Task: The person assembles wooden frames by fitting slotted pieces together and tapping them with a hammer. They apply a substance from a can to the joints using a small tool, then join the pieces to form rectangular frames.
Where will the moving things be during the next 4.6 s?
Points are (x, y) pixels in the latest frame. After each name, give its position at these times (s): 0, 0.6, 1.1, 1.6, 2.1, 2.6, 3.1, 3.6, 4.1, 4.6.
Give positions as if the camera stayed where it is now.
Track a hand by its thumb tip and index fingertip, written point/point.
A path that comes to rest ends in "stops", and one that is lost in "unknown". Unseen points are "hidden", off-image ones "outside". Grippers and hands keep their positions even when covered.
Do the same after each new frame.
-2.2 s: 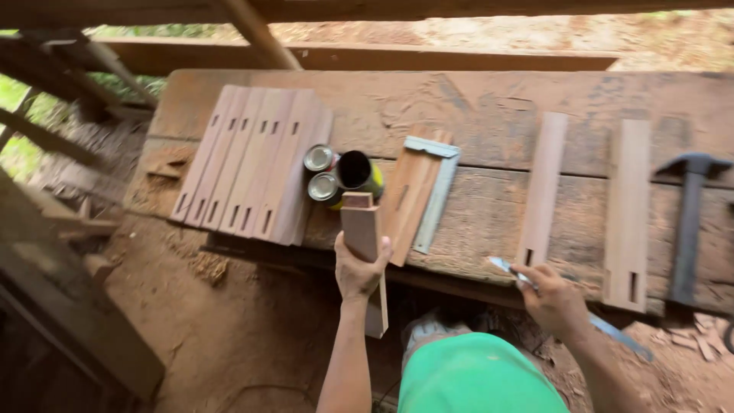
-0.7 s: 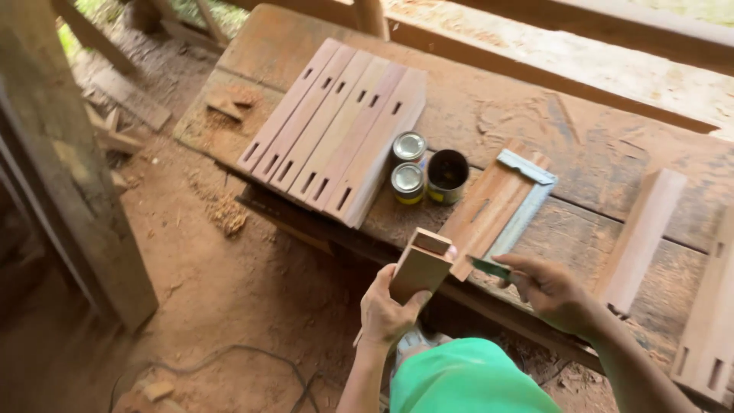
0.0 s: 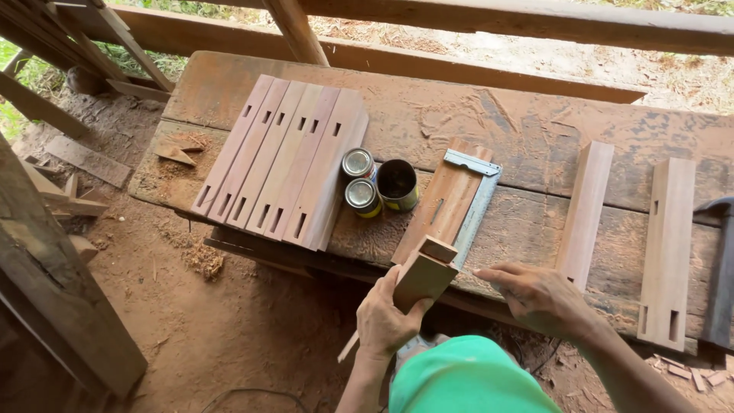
flat wooden rail with tenons: (411, 294) (419, 312) (422, 301) (415, 298) (410, 292) (410, 288) (377, 269) (364, 289) (334, 313) (300, 309)
thin metal blade: (508, 285) (527, 291) (527, 286) (527, 282) (548, 278) (577, 279) (521, 298) (475, 277) (492, 287) (509, 294)
left hand: (424, 301)/(400, 267) (431, 318)/(422, 276) (437, 307)/(414, 275) (433, 296)/(409, 272) (432, 283)/(412, 262) (434, 281)/(410, 262) (338, 262)/(352, 258) (378, 286)/(389, 283) (376, 297)/(367, 282) (333, 282)/(324, 284)
right hand: (506, 284)/(477, 275) (513, 290)/(488, 283) (506, 284)/(486, 272) (497, 280)/(480, 269) (505, 276)/(489, 263) (523, 270)/(505, 256) (501, 279)/(493, 256) (456, 273)/(448, 253) (446, 273)/(435, 261) (465, 287)/(455, 273)

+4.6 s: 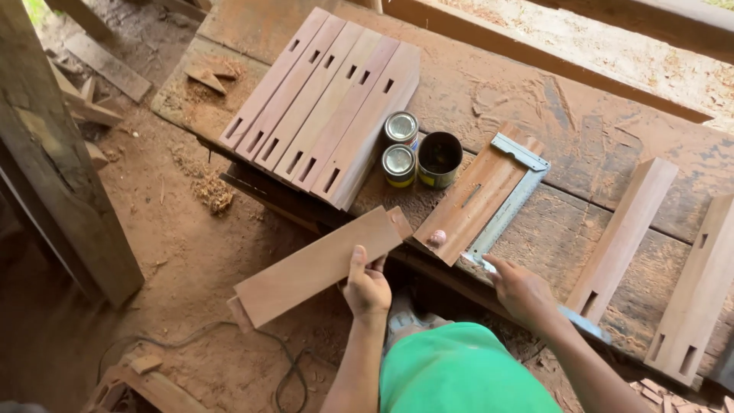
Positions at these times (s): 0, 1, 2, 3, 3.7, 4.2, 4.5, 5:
flat wooden rail with tenons: (321, 267) (300, 282) (355, 255) (373, 240) (380, 249) (375, 251) (377, 254) (385, 265)
thin metal blade: (536, 296) (485, 269) (562, 284) (611, 300) (524, 286) stops
left hand: (361, 248)/(348, 247) (336, 267)/(322, 263) (404, 261)/(391, 244) (415, 248)/(405, 229) (419, 248)/(422, 230) (416, 252)/(418, 233) (418, 257)/(417, 235) (432, 268)/(426, 249)
right hand: (491, 279)/(483, 263) (453, 256)/(444, 252) (502, 266)/(482, 252) (534, 276)/(512, 260) (509, 285)/(502, 258) (511, 287)/(502, 260) (507, 278)/(500, 251) (498, 279)/(491, 250)

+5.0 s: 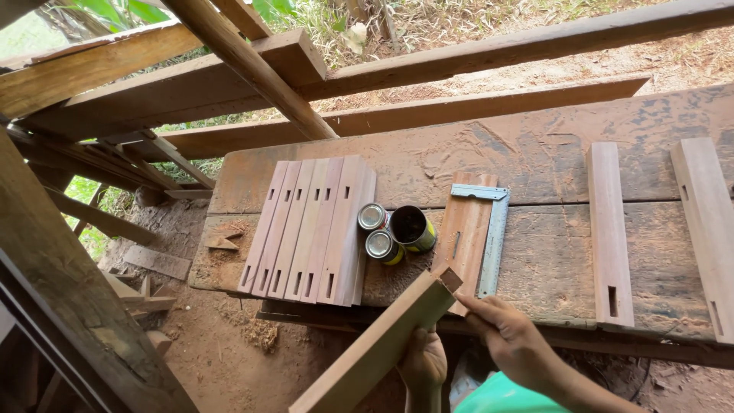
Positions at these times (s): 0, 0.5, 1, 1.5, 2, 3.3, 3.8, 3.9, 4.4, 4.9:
flat wooden rail with tenons: (378, 348) (378, 348) (391, 314) (402, 327) (399, 326) (386, 326) (360, 372) (367, 375) (396, 366) (403, 358)
thin metal blade: (493, 315) (486, 306) (539, 309) (507, 311) (506, 304) (505, 288) (498, 298) (492, 299) (523, 325) (555, 319)
left hand: (422, 332)/(409, 318) (422, 330)/(410, 315) (398, 322)/(421, 296) (401, 334)/(415, 299) (400, 336)/(419, 299) (390, 339)/(402, 301) (412, 351)/(403, 331) (417, 352)/(408, 332) (423, 348)/(403, 338) (421, 363)/(401, 346)
right hand: (474, 321)/(456, 296) (475, 315)/(455, 293) (511, 312)/(492, 297) (475, 326)/(458, 313) (478, 324)/(463, 312) (488, 299)/(474, 283) (486, 311)/(468, 285) (479, 314)/(460, 286) (497, 327)/(476, 302) (509, 311)/(479, 300)

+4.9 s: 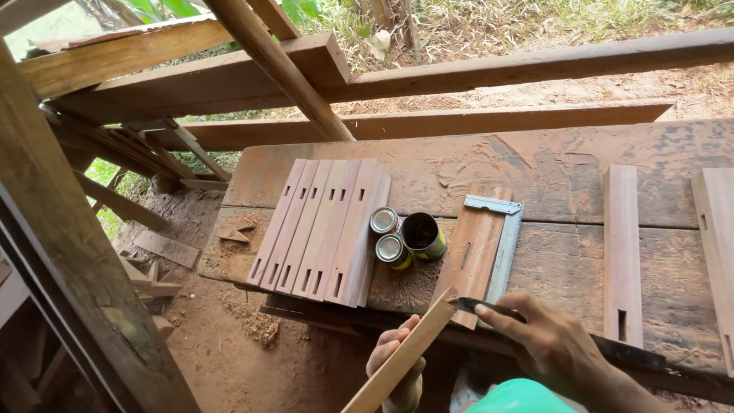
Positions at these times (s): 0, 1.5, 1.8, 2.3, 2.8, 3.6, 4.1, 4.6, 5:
flat wooden rail with tenons: (401, 357) (367, 330) (393, 334) (401, 343) (397, 345) (406, 352) (399, 347) (406, 346) (405, 355)
thin metal blade: (556, 333) (491, 267) (451, 282) (509, 292) (479, 291) (482, 293) (527, 287) (539, 262) (533, 261)
left hand: (418, 364)/(400, 345) (339, 326)/(366, 309) (369, 329)/(396, 333) (374, 332)/(404, 342) (384, 322)/(415, 354) (391, 326)/(414, 359) (382, 323)/(412, 351) (390, 330)/(418, 347) (395, 340)/(411, 355)
right hand: (510, 321)/(481, 307) (487, 281)/(472, 265) (426, 289)/(408, 278) (464, 286)/(445, 277) (452, 285)/(446, 284) (447, 293)/(438, 289) (477, 287)/(479, 280) (465, 283)/(471, 284) (468, 283)/(475, 284)

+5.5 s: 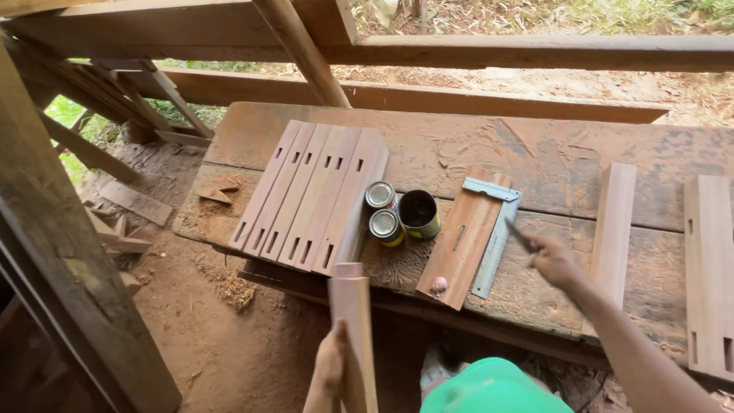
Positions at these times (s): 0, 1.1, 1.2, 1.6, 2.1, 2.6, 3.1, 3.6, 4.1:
flat wooden rail with tenons: (353, 342) (252, 324) (271, 323) (339, 266) (333, 335) (289, 325) (276, 302) (327, 277) (500, 278)
thin metal blade: (537, 252) (466, 271) (470, 266) (463, 265) (468, 255) (462, 255) (456, 264) (492, 269) hidden
left hand: (338, 322)/(351, 322) (236, 331)/(239, 315) (253, 323)/(260, 312) (317, 260)/(320, 251) (311, 338)/(313, 324) (267, 332)/(273, 314) (255, 306)/(261, 291) (308, 277)/(308, 262) (482, 278)/(497, 265)
right hand: (529, 252)/(519, 232) (468, 259)/(483, 248) (472, 261)/(488, 248) (473, 260)/(485, 239) (461, 262)/(479, 237) (459, 272)/(475, 263) (457, 290)/(472, 283) (524, 308)/(514, 292) (584, 334)/(570, 320)

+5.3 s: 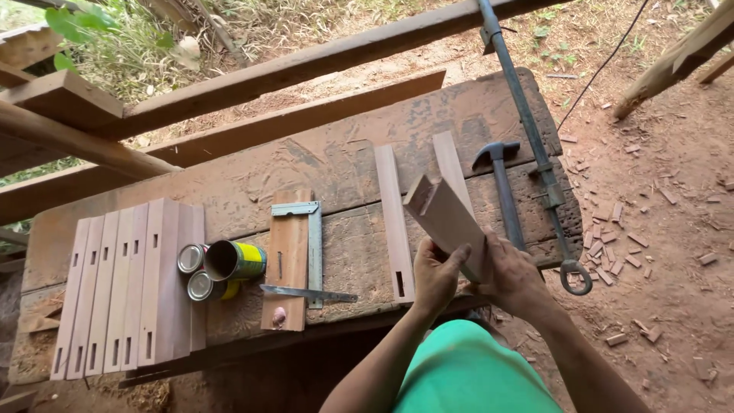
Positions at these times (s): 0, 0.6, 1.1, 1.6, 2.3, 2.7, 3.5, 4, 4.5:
flat wooden rail with tenons: (450, 227) (472, 251) (448, 297) (438, 288) (461, 306) (471, 279) (443, 290) (417, 290) (417, 284)
slotted square wooden leg: (454, 184) (454, 184) (454, 184) (454, 184) (454, 184) (454, 184) (466, 213) stops
left hand: (472, 243)/(454, 244) (364, 225)/(355, 207) (453, 294)/(457, 264) (464, 310)/(451, 265) (477, 327)/(465, 283) (494, 303)/(481, 259) (472, 314)/(459, 285) (411, 295)/(408, 297) (408, 285)/(414, 288)
right hand: (472, 291)/(485, 227) (497, 255)/(486, 250) (482, 297)/(467, 297) (479, 316)/(500, 296) (478, 310)/(489, 296) (475, 313)/(492, 293) (494, 280)/(487, 295) (502, 280)/(498, 280) (494, 247)/(485, 247)

